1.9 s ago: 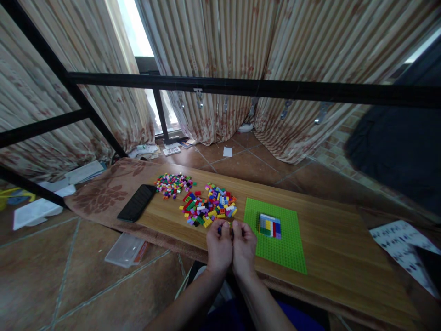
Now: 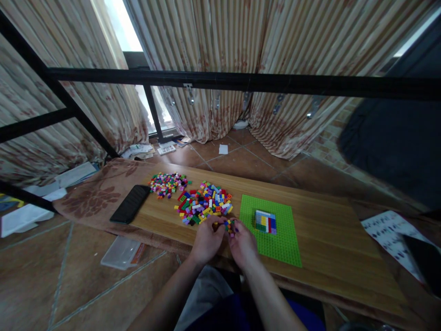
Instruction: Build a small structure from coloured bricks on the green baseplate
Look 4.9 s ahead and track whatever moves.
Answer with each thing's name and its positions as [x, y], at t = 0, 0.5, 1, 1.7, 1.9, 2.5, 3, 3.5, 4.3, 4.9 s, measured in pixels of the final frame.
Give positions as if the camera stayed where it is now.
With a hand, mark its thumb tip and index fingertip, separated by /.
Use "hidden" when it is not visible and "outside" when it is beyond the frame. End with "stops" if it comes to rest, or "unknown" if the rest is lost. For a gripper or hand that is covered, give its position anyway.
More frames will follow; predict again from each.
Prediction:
handful of small coloured bricks: [230, 226] [228, 227] [223, 227] [227, 227] [229, 227] [232, 226] [231, 223] [208, 229] hidden hidden
left hand: [223, 226]/[227, 224] [226, 232]/[227, 230] [225, 229]/[221, 230] [223, 228]/[225, 231] [223, 225]/[223, 231] [215, 210]/[215, 213] [202, 204]/[214, 208] [209, 216]/[213, 216] [152, 189]/[164, 187] [162, 199]/[166, 194]
right hand: [234, 220]/[233, 220] [234, 221]/[234, 220] [228, 222]/[226, 226] [228, 225]/[224, 228] [233, 221]/[229, 226] [243, 218]/[233, 212] [244, 214]/[233, 210] [212, 223]/[204, 217] [241, 247]/[237, 248] [236, 246]/[230, 251]

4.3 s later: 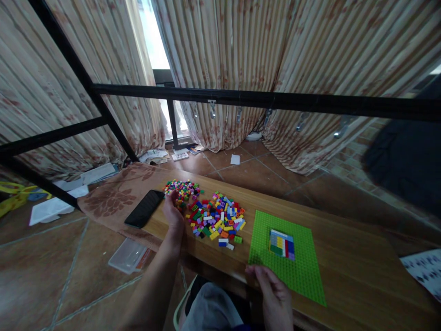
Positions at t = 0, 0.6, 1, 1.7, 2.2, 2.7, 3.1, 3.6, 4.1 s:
small white brick: [223, 240] [223, 240] [223, 240] [228, 240] [240, 234] [236, 270] [237, 284] [221, 263] [220, 245]
dark blue brick: [223, 245] [223, 245] [223, 245] [231, 244] [238, 238] [239, 267] [243, 264] [246, 260] hidden
left hand: [168, 195]/[178, 194] [176, 207]/[180, 202] [206, 230]/[207, 222] [203, 242]/[211, 225] [206, 242]/[210, 226] [240, 277]/[243, 281] [241, 290]/[242, 295] [227, 268]/[224, 270] [221, 250]/[222, 249]
right hand: [256, 270]/[250, 270] [249, 268]/[242, 272] [230, 251]/[227, 240] [234, 247]/[229, 239] [243, 240]/[239, 239] [240, 272]/[235, 265] [238, 284]/[234, 282] [245, 263]/[243, 255] [238, 253]/[234, 246]

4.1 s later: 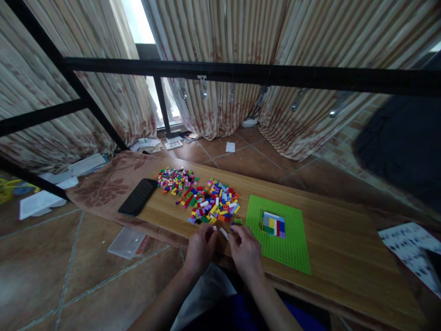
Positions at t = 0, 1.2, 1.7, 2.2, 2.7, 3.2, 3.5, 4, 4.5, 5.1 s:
yellow brick: hidden hidden hidden hidden [213, 223] [212, 223] [230, 226] [300, 239] [299, 222] [279, 216]
left hand: [216, 232]/[217, 231] [205, 229]/[207, 218] [204, 229]/[205, 217] [205, 228]/[205, 217] [191, 207]/[192, 205] [192, 205]/[191, 205] [189, 205]/[188, 204] [237, 234]/[240, 229] [231, 226]/[233, 221] [235, 227]/[239, 220]
right hand: [232, 234]/[229, 229] [225, 228]/[223, 223] [214, 223]/[214, 218] [216, 224]/[214, 218] [215, 227]/[213, 220] [213, 227]/[212, 221] [231, 232]/[230, 226] [301, 239]/[294, 232] [300, 224]/[295, 215] [283, 221]/[274, 207]

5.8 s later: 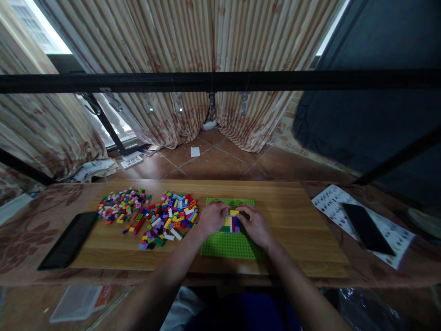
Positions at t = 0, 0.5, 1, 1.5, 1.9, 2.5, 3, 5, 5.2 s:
dark green brick: [187, 239] [187, 239] [187, 239] [187, 239] [187, 239] [187, 239] [203, 245] hidden hidden
left hand: [226, 210]/[231, 211] [230, 211]/[230, 217] [230, 211]/[232, 215] [209, 211]/[214, 210] [169, 245]/[175, 240] [183, 242]/[187, 236] [201, 245]/[206, 244] outside [190, 313]/[205, 271]
right hand: [238, 215]/[234, 212] [238, 215]/[234, 214] [237, 216]/[234, 215] [248, 216]/[246, 209] [269, 229]/[268, 222] [248, 244]/[249, 228] [256, 241]/[257, 228] [229, 216]/[224, 213] [230, 216]/[225, 212]

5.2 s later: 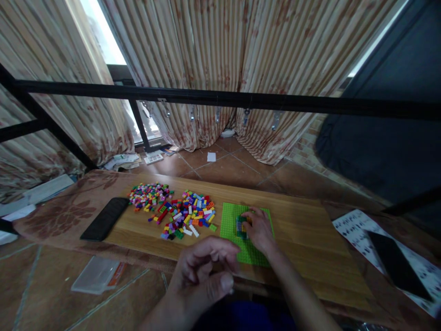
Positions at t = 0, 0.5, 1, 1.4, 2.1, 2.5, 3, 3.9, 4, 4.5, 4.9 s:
dark green brick: hidden [263, 221] [246, 215] [245, 217] stops
left hand: [234, 282]/[240, 257] [227, 216]/[230, 214] [243, 215]/[246, 220] [243, 215]/[246, 221] [239, 210]/[243, 216] [211, 234]/[214, 231] [198, 245]/[204, 241] [197, 246]/[203, 245] stops
right hand: [246, 222]/[242, 217] [259, 219]/[257, 214] [254, 217]/[250, 216] [253, 217]/[249, 218] [261, 215]/[256, 215] [276, 245]/[269, 242] [222, 263]/[214, 258] [216, 225]/[211, 221] [217, 224]/[213, 220] [221, 220]/[222, 219] [203, 202]/[199, 200]

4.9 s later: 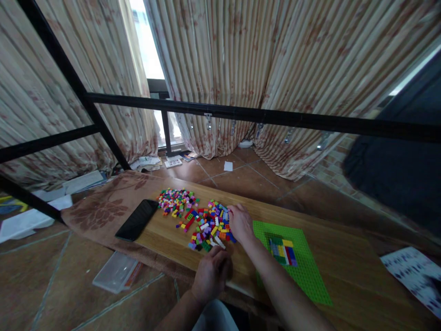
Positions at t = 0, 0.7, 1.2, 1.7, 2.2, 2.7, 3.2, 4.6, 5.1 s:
light blue brick: [226, 210] [223, 204] [262, 261] [291, 275] [294, 261] [282, 248] stops
left hand: [228, 262]/[234, 264] [230, 259]/[234, 260] [252, 262]/[253, 253] [286, 272]/[286, 268] [280, 259]/[278, 252] [273, 244]/[272, 242] [274, 245]/[275, 243] stops
right hand: [232, 214]/[226, 211] [223, 205]/[221, 205] [268, 264]/[261, 266] [300, 280]/[291, 275] [307, 269]/[298, 264] [291, 259]/[285, 254] [284, 261]/[278, 257] [283, 258]/[279, 252] [285, 259]/[280, 254]

